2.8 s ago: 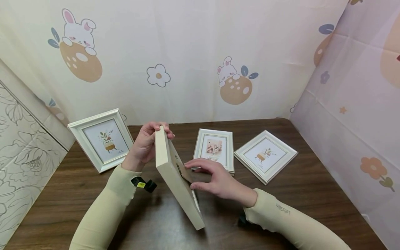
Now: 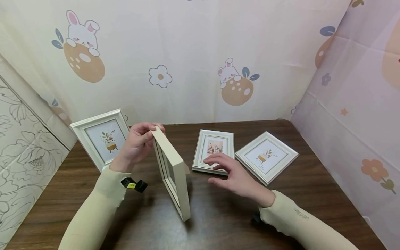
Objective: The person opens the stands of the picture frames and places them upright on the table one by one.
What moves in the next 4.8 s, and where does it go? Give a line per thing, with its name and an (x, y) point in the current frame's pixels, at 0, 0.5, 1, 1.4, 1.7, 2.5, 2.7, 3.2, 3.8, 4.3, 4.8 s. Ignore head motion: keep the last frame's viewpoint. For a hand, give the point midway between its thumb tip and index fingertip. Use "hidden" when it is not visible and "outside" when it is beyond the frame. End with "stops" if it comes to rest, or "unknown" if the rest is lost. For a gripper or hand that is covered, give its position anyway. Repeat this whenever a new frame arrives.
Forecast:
cream picture frame with plant print: (171, 172) (170, 155) (169, 139) (167, 135) (168, 136) (170, 136) (169, 138) stops
left hand: (158, 132) (153, 121) (151, 113) (154, 109) (156, 110) (158, 112) (158, 113) (156, 115) (151, 114) (148, 121) (165, 138)
right hand: (212, 172) (229, 165) (243, 155) (243, 155) (241, 159) (240, 162) (239, 162) (240, 162) (242, 158) (246, 151) (245, 140)

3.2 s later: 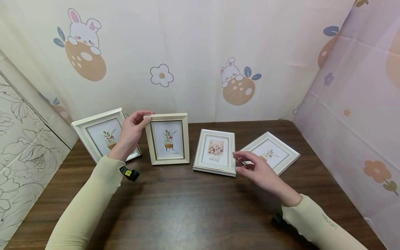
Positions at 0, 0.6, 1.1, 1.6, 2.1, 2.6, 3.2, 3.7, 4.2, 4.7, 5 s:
left hand: (157, 114) (152, 113) (149, 121) (166, 137) (177, 154) (175, 168) (176, 180) (177, 184) (173, 179) (158, 167) (151, 163)
right hand: (241, 162) (244, 158) (247, 152) (246, 141) (245, 135) (241, 131) (240, 133) (241, 137) (239, 132) (240, 127) (241, 126)

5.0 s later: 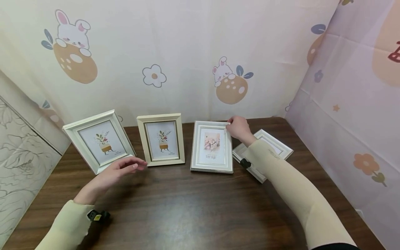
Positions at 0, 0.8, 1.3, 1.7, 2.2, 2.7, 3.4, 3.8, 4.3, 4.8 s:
white picture frame with pink bouquet photo: (212, 146) (213, 146) (213, 147) (214, 147) (217, 147) (217, 148) (221, 159) (222, 163) (229, 171) (232, 172)
left hand: (146, 165) (145, 165) (154, 171) (164, 178) (168, 183) (167, 176) (170, 176) (174, 178) (183, 181) (206, 189)
right hand: (235, 125) (237, 121) (238, 121) (239, 121) (243, 120) (246, 119) (248, 121) (247, 122) stops

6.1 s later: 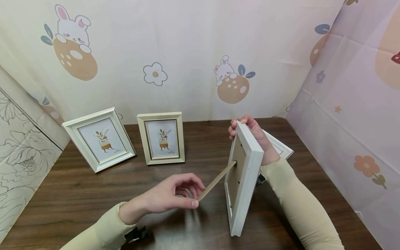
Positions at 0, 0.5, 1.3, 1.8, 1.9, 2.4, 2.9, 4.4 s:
white picture frame with pink bouquet photo: (244, 177) (249, 182) (251, 183) (250, 177) (251, 173) (242, 151) (230, 140) (214, 137)
left hand: (207, 198) (205, 197) (206, 198) (198, 198) (196, 198) (178, 191) (165, 178) (149, 165)
right hand: (249, 125) (249, 128) (249, 131) (256, 126) (259, 124) (268, 113) (263, 110) (241, 114)

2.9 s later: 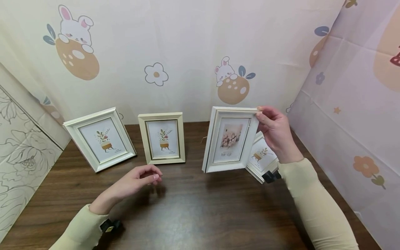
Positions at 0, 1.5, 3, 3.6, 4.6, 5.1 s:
white picture frame with pink bouquet photo: (231, 140) (215, 137) (213, 144) stops
left hand: (165, 177) (150, 164) (157, 169) (173, 185) (178, 191) (178, 190)
right hand: (263, 111) (241, 115) (251, 123) (274, 132) (295, 148) (295, 151)

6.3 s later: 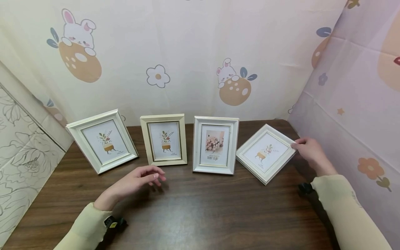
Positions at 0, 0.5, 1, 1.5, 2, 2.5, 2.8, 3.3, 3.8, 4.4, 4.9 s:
white picture frame with plant print: (266, 153) (267, 151) (273, 148) (283, 149) (284, 152) (276, 159) (274, 162) (269, 166) (268, 171) (275, 176) (276, 176)
left hand: (167, 176) (160, 172) (156, 170) (155, 168) (162, 171) (175, 179) (182, 184) (196, 181) (220, 182) (248, 196) (256, 210)
right hand: (302, 144) (302, 137) (307, 132) (317, 126) (319, 127) (309, 130) (307, 131) (302, 133) (298, 132) (292, 128) (294, 128)

